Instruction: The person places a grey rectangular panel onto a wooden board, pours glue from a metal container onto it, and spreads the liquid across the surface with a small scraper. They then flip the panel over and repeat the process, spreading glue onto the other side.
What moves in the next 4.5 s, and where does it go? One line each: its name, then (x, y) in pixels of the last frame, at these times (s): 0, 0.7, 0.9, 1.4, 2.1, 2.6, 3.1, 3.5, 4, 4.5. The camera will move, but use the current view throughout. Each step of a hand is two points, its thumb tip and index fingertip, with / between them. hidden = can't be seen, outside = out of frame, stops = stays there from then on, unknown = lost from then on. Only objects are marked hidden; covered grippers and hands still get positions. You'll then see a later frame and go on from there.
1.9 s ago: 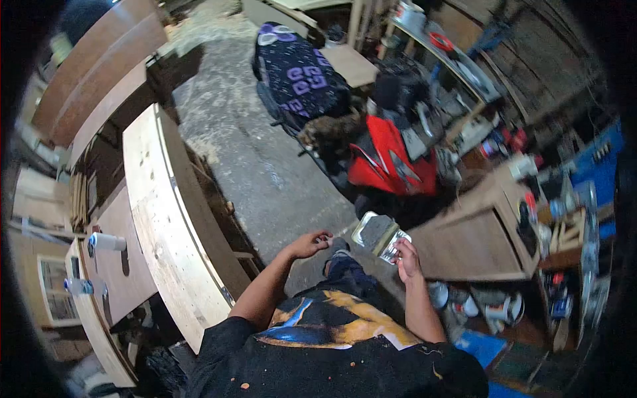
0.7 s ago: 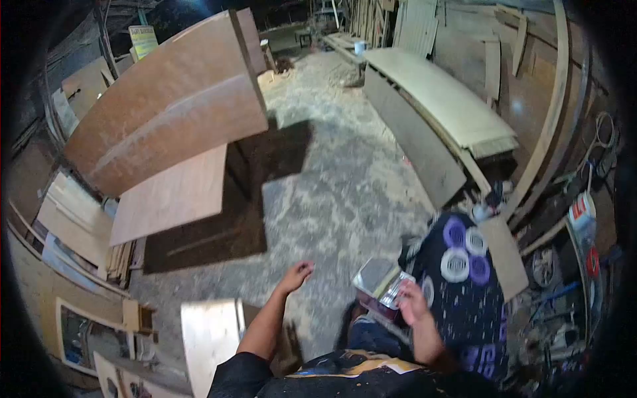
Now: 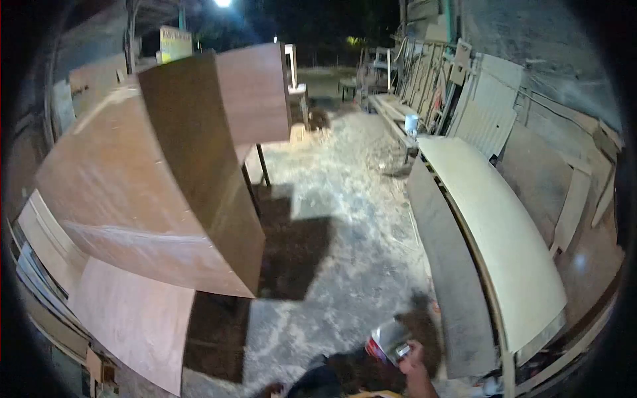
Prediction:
red metal glue can: (387, 344) (400, 201) (387, 182) (360, 129) (322, 115) (287, 98) (250, 104) (210, 108) (177, 127) (174, 132)
small grey scraper: (392, 332) (396, 175) (381, 162) (359, 115) (317, 105) (283, 88) (245, 96) (207, 99) (173, 117) (170, 123)
black tape measure: hidden hidden hidden hidden (247, 126) (247, 126) (245, 126) (237, 128) (205, 122) (186, 120)
left hand: (287, 375)/(287, 378) (314, 242)/(314, 242) (316, 228)/(315, 232) (320, 118)/(321, 120) (285, 128)/(286, 130) (255, 119)/(253, 122) (247, 124)/(243, 126) (237, 126)/(236, 127) (205, 121)/(203, 122) (185, 119)/(184, 122)
right hand: (410, 337)/(403, 336) (403, 171)/(402, 173) (388, 157)/(386, 160) (366, 113)/(365, 115) (322, 101)/(322, 102) (289, 86)/(289, 87) (248, 93)/(249, 94) (212, 95)/(212, 96) (176, 111)/(176, 112) (179, 115)/(178, 118)

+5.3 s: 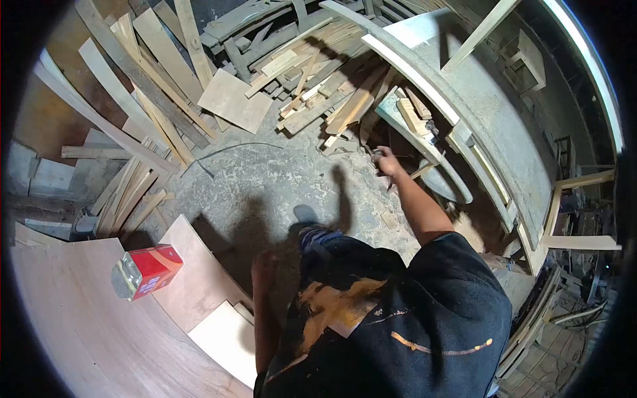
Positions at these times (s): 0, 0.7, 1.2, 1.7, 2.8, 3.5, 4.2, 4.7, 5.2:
grey rectangular panel with cream reverse: (227, 340) (227, 340) outside outside outside outside outside outside outside
left hand: (273, 259)/(270, 253) (286, 318)/(283, 315) outside (356, 395)/(360, 397) outside outside outside (359, 395)/outside (374, 389)/outside
right hand: (371, 157)/(376, 150) (364, 119)/(370, 112) (221, 300)/(215, 295) (228, 304)/(221, 296) (174, 343)/(186, 343) (202, 351)/(195, 348) (226, 322)/(209, 310) (233, 314)/(218, 304) (259, 308)/(228, 323)

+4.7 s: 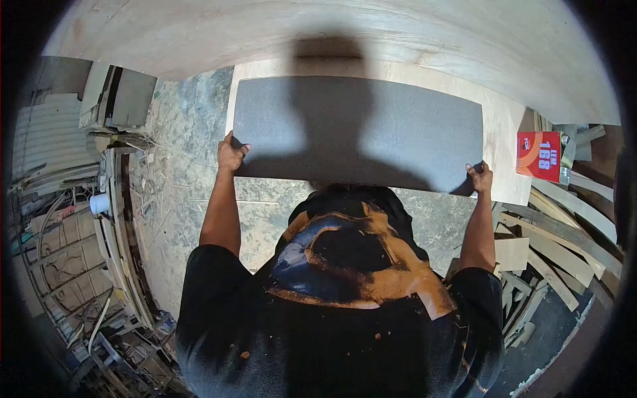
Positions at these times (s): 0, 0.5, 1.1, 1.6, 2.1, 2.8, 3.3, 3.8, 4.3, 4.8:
grey rectangular panel with cream reverse: (358, 131) (355, 132) (360, 130) (377, 133) (386, 131) (396, 139) (378, 129) (362, 131) (358, 130) (354, 127)
left hand: (247, 148)/(231, 132) (248, 181)/(247, 148) (247, 177)/(246, 152) (249, 178)/(247, 150) (340, 106)/(334, 85) (395, 103)/(391, 81) (248, 118)/(228, 115) (242, 139)/(230, 137) (242, 143)/(231, 139) (240, 135)/(226, 135)
right hand: (468, 167)/(480, 160) (457, 201)/(476, 164) (464, 200)/(471, 168) (462, 203)/(473, 172) (419, 195)/(419, 195) (403, 186)/(401, 187) (475, 177)/(484, 174) (473, 170)/(480, 165) (472, 165)/(481, 159) (508, 160)/(509, 159)

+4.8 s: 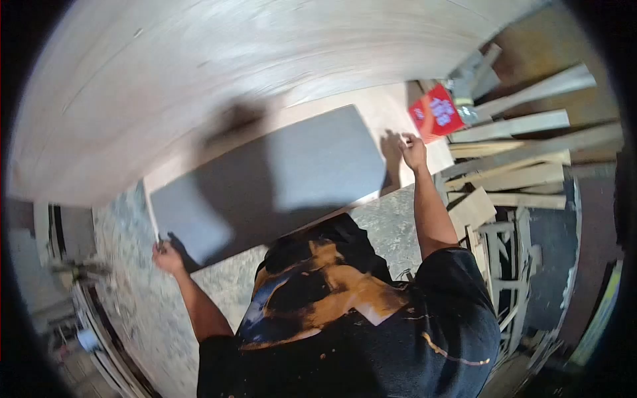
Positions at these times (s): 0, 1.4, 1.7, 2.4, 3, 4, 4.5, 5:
red metal glue can: (440, 112) (440, 112) (440, 112) (440, 112) (440, 112) (442, 111) (434, 123) (431, 128)
small grey scraper: (462, 92) (376, 133) (329, 175) (334, 172) (367, 159) (497, 154) (466, 142) (445, 153)
small round can cap: hidden hidden hidden hidden hidden (453, 84) (470, 115) (465, 116)
left hand: (166, 239)/(157, 243) (307, 175)/(301, 160) (155, 276)/(150, 282) (121, 238)/(110, 238) (213, 187)/(203, 175) (463, 117)/(464, 106) (440, 116)/(453, 104) (449, 139)/(437, 101)
right hand: (403, 141)/(404, 138) (382, 130)/(373, 125) (331, 166)/(330, 163) (340, 166)/(341, 162) (377, 153)/(372, 150) (495, 160)/(492, 153) (464, 147)/(460, 144) (483, 126)/(481, 127)

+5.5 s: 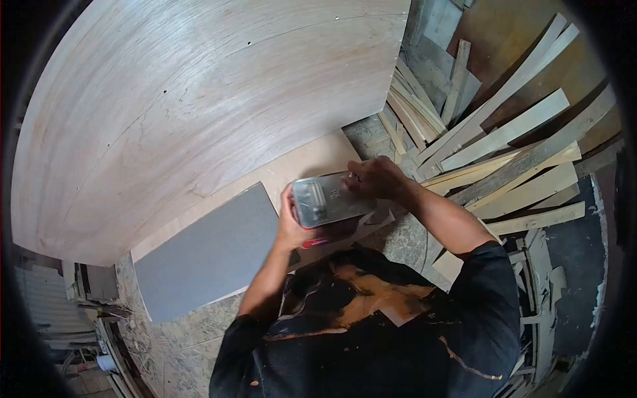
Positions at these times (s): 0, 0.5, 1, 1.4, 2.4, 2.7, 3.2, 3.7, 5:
red metal glue can: (331, 207) (298, 231) (261, 242) (260, 246) (232, 260) (230, 275) (231, 276) (231, 278) (209, 249)
small grey scraper: (383, 214) (383, 214) (383, 214) (383, 214) (383, 214) (383, 214) (383, 214) (373, 205) (348, 269)
small round can cap: (353, 180) (330, 222) (284, 214) (281, 222) (349, 182) (373, 191) (344, 188) stops
left hand: (328, 224)/(294, 183) (275, 273)/(250, 200) (240, 276)/(215, 218) (248, 274)/(217, 227) (238, 285)/(196, 261) (236, 300)/(195, 282) (237, 303)/(195, 283) (242, 303)/(234, 296) (205, 266)/(195, 222)
right hand: (348, 179)/(359, 170) (327, 233)/(337, 215) (334, 202)/(333, 183) (292, 233)/(273, 216) (353, 181)/(355, 178) (375, 189)/(376, 190) (350, 185)/(347, 184) (367, 189)/(372, 174) (351, 268)/(365, 266)

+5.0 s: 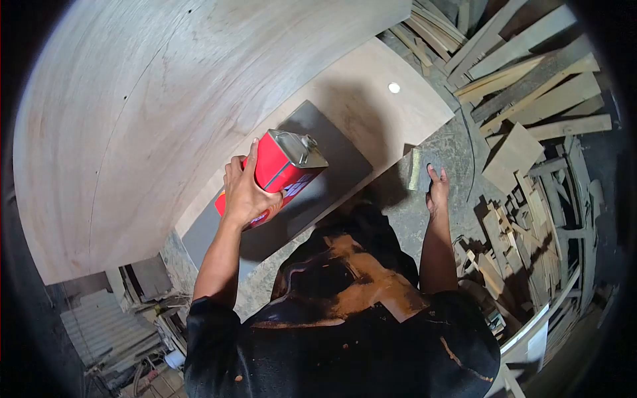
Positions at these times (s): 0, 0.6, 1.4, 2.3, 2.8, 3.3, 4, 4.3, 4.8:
red metal glue can: (274, 177) (286, 169) (283, 175) (198, 271) (185, 292) (178, 304) (177, 310) (172, 311) (140, 335)
small grey scraper: (425, 170) (442, 164) (443, 164) (354, 217) (300, 232) (176, 279) (182, 281) (176, 282) (186, 268)
left hand: (278, 193)/(256, 141) (290, 183)/(273, 129) (286, 189)/(268, 137) (208, 277)/(184, 244) (194, 298)/(168, 274) (187, 321)/(157, 304) (186, 326)/(157, 311) (183, 326)/(154, 314) (149, 351)/(124, 344)
right hand: (431, 166)/(439, 165) (446, 159)/(452, 160) (449, 159)/(453, 159) (367, 210)/(373, 197) (315, 221)/(324, 204) (195, 254)/(186, 252) (192, 268)/(189, 270) (190, 257)/(186, 256) (205, 243)/(197, 246)

